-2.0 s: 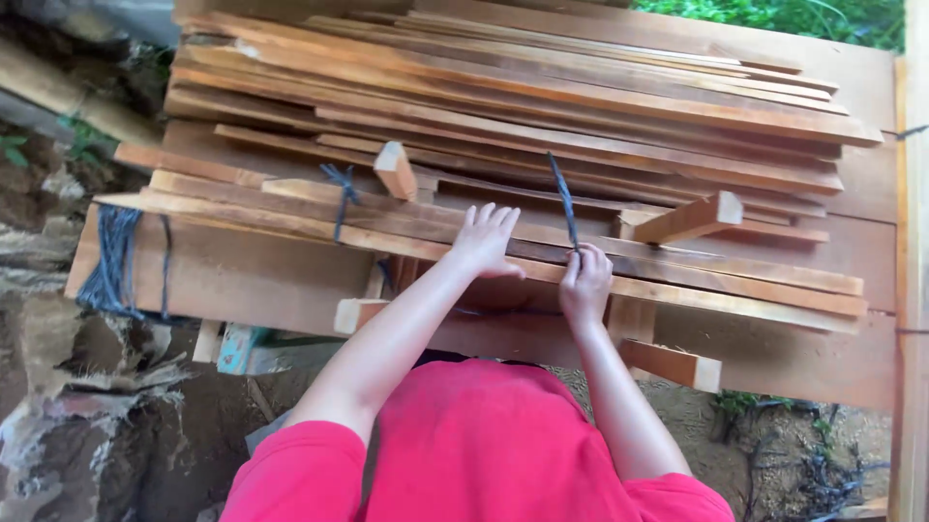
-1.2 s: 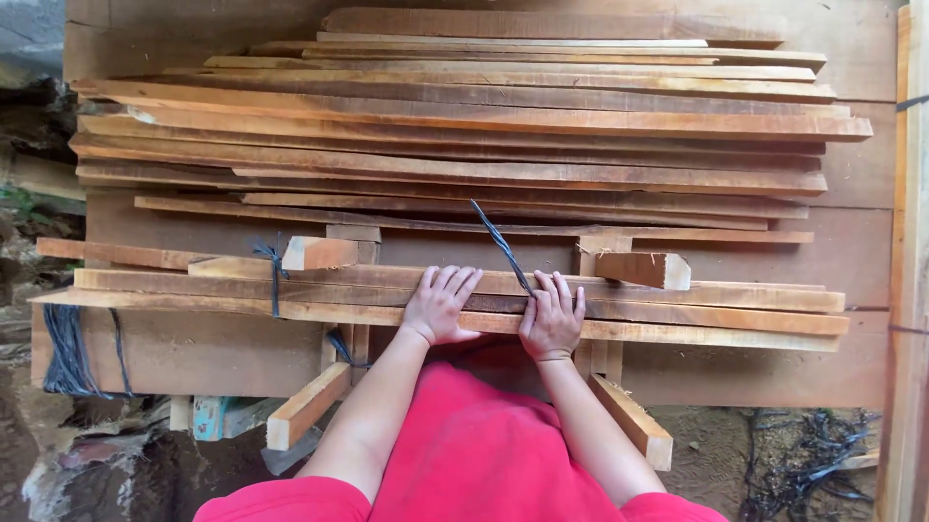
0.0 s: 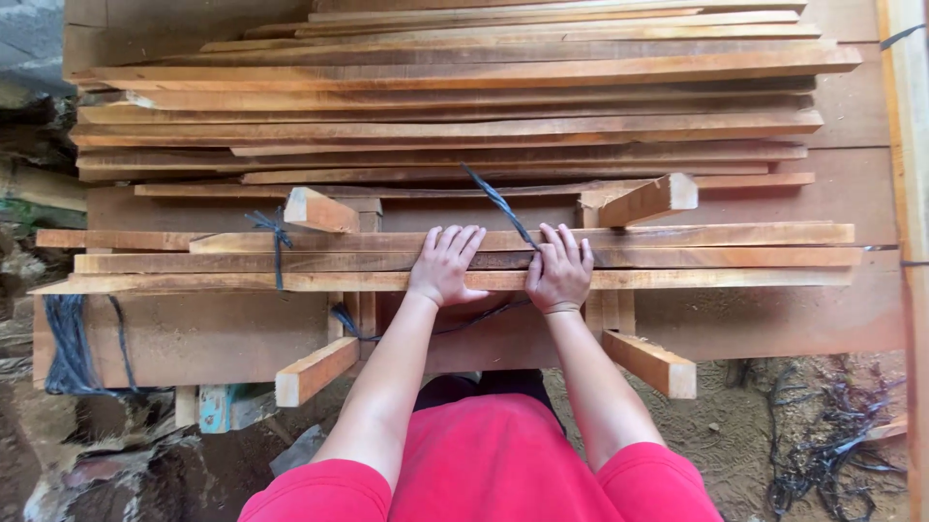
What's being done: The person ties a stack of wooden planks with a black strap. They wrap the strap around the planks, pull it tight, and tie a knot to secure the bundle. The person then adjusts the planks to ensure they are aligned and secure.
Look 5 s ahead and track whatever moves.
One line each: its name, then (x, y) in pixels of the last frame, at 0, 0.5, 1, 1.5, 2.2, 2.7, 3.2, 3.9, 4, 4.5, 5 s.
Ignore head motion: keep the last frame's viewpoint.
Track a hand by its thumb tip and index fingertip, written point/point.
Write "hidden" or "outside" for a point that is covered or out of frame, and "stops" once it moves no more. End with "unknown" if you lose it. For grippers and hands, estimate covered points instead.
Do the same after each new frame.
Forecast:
black plastic strap: (514, 220) (523, 224) (521, 220) (523, 221) (519, 226) (489, 297) (497, 323) (522, 212) (530, 208) (514, 224) (533, 241)
left hand: (486, 293)/(484, 229) (490, 294)/(488, 231) (489, 291)/(488, 226) (491, 291)/(488, 226) (497, 264)/(478, 234) (507, 315)/(503, 328) (500, 238)/(499, 231) (537, 209)/(519, 224) (547, 184)/(544, 205) (524, 225)/(522, 241) (522, 212)/(526, 234)
right hand: (538, 253)/(538, 250) (543, 254)/(543, 252) (542, 251)/(542, 248) (542, 252)/(543, 249) (533, 260)/(534, 258) (499, 310)/(492, 306) (523, 300)/(518, 300) (517, 282)/(516, 283) (508, 291)/(509, 292) (528, 292)/(520, 309) (545, 152)/(531, 168)

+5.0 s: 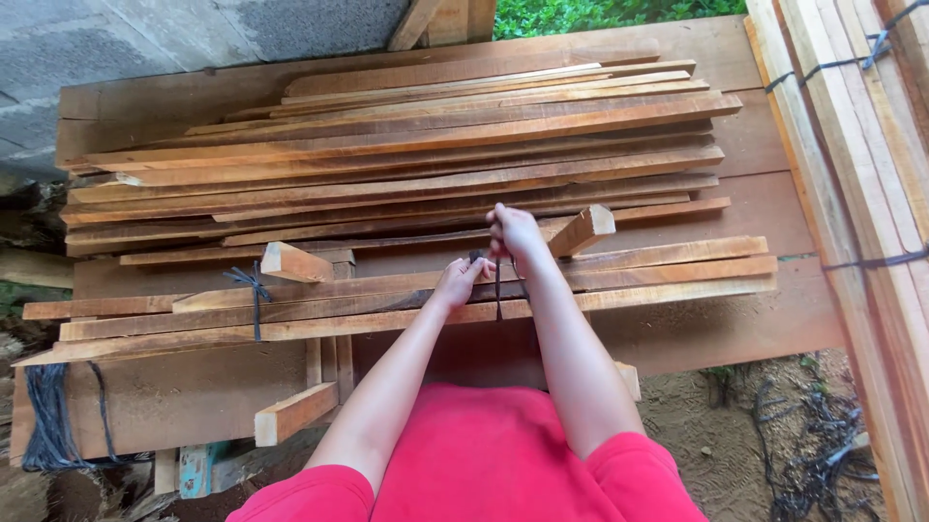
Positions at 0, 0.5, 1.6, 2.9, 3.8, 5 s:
black plastic strap: (498, 283) (490, 244) (491, 240) (486, 251) (490, 254) (497, 262)
left hand: (486, 258)/(492, 277) (491, 257)/(499, 275) (520, 260)/(520, 267) (503, 268)/(504, 263) (503, 259)/(499, 266) (499, 269)/(496, 273)
right hand: (499, 205)/(488, 219) (539, 230)/(509, 238) (501, 278)/(502, 283) (503, 268)/(514, 273) (505, 280)/(503, 274) (495, 285)/(501, 286)

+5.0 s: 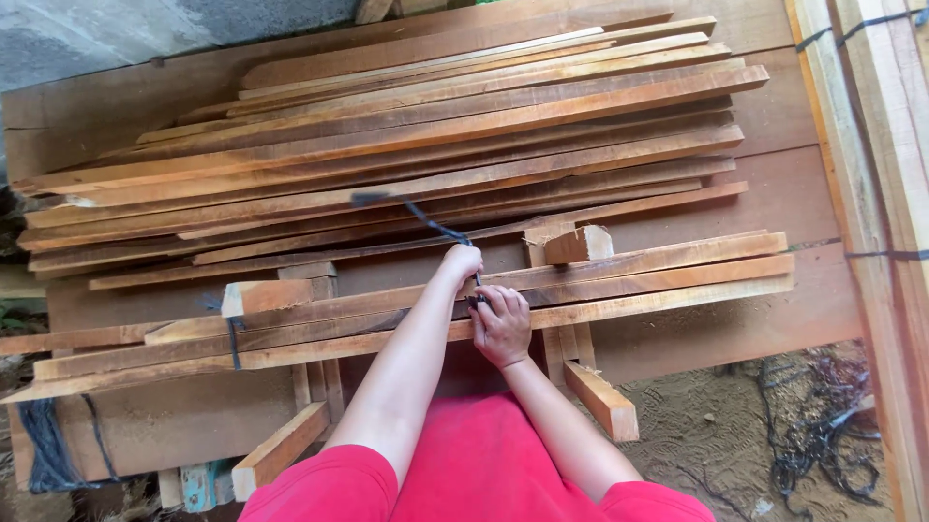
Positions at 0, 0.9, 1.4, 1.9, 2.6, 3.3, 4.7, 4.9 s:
left hand: (480, 274)/(479, 277) (477, 253)/(483, 255) (486, 259)/(488, 275) (481, 249)/(487, 266) (480, 252)/(489, 265) (494, 252)/(476, 272) (491, 255)/(493, 271) (484, 245)/(495, 265)
right hand: (468, 307)/(476, 306) (472, 300)/(480, 302) (471, 304)/(479, 304) (470, 306)/(478, 303) (488, 259)/(476, 277) (473, 301)/(477, 295) (481, 297)/(481, 280) (485, 298)/(480, 295)

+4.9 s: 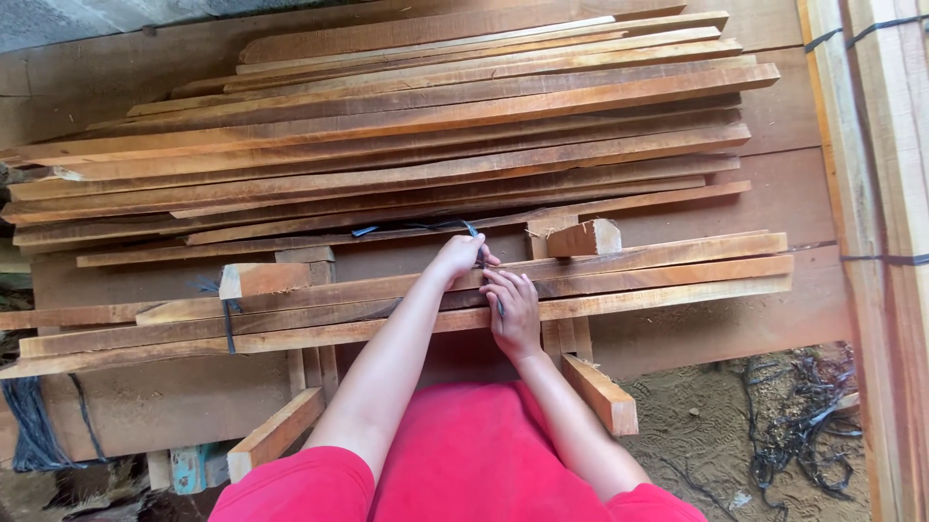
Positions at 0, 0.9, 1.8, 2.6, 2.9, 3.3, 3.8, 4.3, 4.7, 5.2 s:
black plastic strap: (483, 258) (484, 263) (485, 277) (487, 269) (487, 266) (489, 255) (486, 245) (493, 242) (485, 252) (494, 255)
left hand: (485, 239)/(495, 259) (484, 237)/(492, 253) (487, 241)/(494, 261) (495, 260)/(491, 257) (489, 239)/(496, 254) (495, 233)/(499, 248) (481, 253)/(498, 240) (478, 266)/(484, 249) (485, 271)/(493, 266) (491, 251)/(491, 254)
right hand: (487, 294)/(482, 291) (497, 271)/(493, 289) (466, 309)/(498, 305) (487, 290)/(492, 314) (486, 289)/(490, 312) (501, 242)/(485, 261) (488, 253)/(480, 264) (489, 242)/(483, 256) (488, 260)/(481, 252) (499, 251)/(491, 251)

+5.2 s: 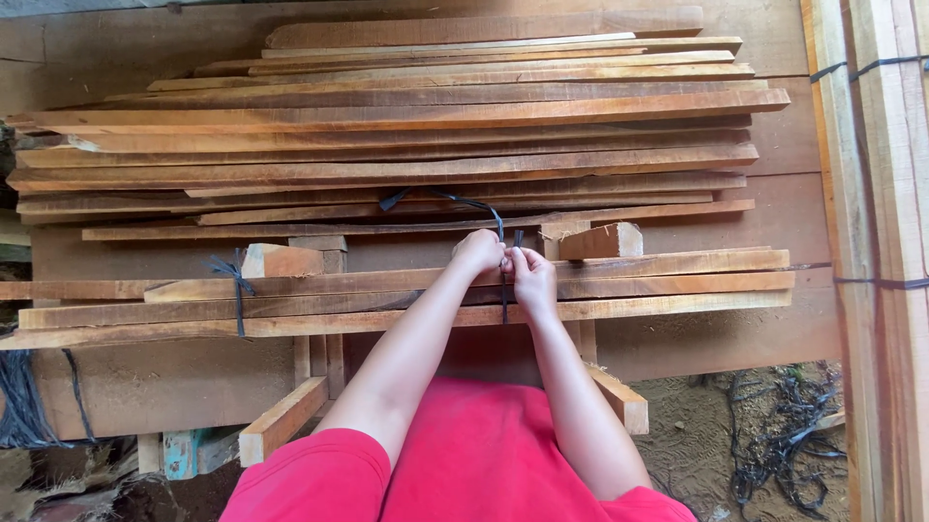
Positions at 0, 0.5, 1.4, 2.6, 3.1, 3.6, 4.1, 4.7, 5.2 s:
left hand: (501, 250)/(500, 252) (505, 262)/(494, 256) (491, 220)/(492, 233) (481, 245)/(486, 241) (497, 249)/(496, 244) (499, 255)/(497, 250) (500, 253)/(499, 248) (496, 230)/(495, 237) (501, 218)/(498, 225)
right hand: (513, 249)/(505, 249) (501, 279)/(490, 286) (506, 231)/(504, 230) (499, 242)/(494, 249) (495, 258)/(500, 242) (501, 263)/(500, 259) (499, 266)/(508, 243) (500, 262)/(509, 274) (514, 284)/(512, 291)

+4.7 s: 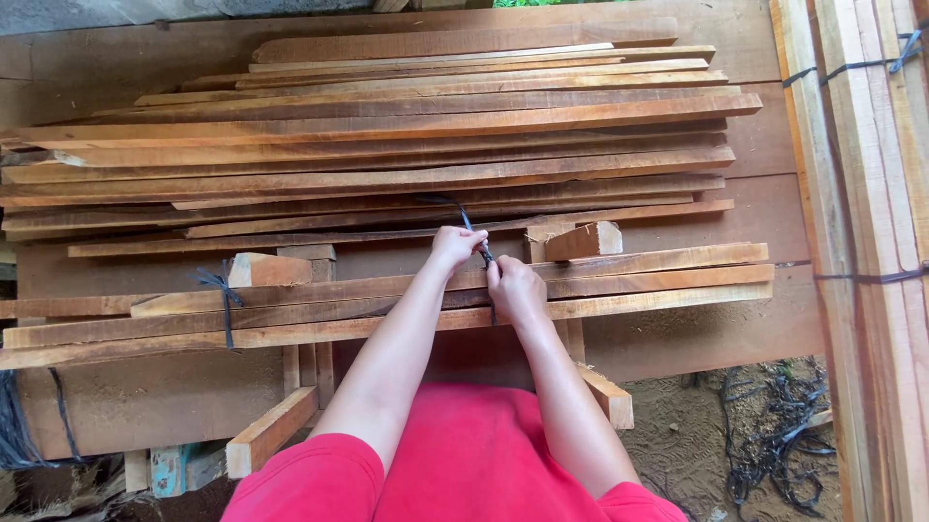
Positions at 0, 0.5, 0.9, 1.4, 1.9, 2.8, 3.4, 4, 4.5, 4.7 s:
black plastic strap: (485, 254) (489, 262) (495, 264) (497, 261) (494, 265) (491, 268) (493, 277) stops
left hand: (486, 236)/(485, 243) (490, 224)/(488, 231) (489, 232)/(498, 245) (495, 250)/(499, 244) (487, 234)/(492, 240) (483, 225)/(489, 237) (451, 277)/(428, 253) (415, 347)/(395, 290) (417, 340)/(397, 282) (417, 339)/(397, 280)
right hand: (490, 267)/(499, 279) (503, 288)/(502, 295) (512, 268)/(504, 267) (516, 265)/(508, 268) (506, 278)/(499, 287) (489, 283)/(493, 294) (476, 330)/(508, 280) (469, 346)/(502, 284) (470, 339)/(503, 277) (470, 336)/(504, 274)

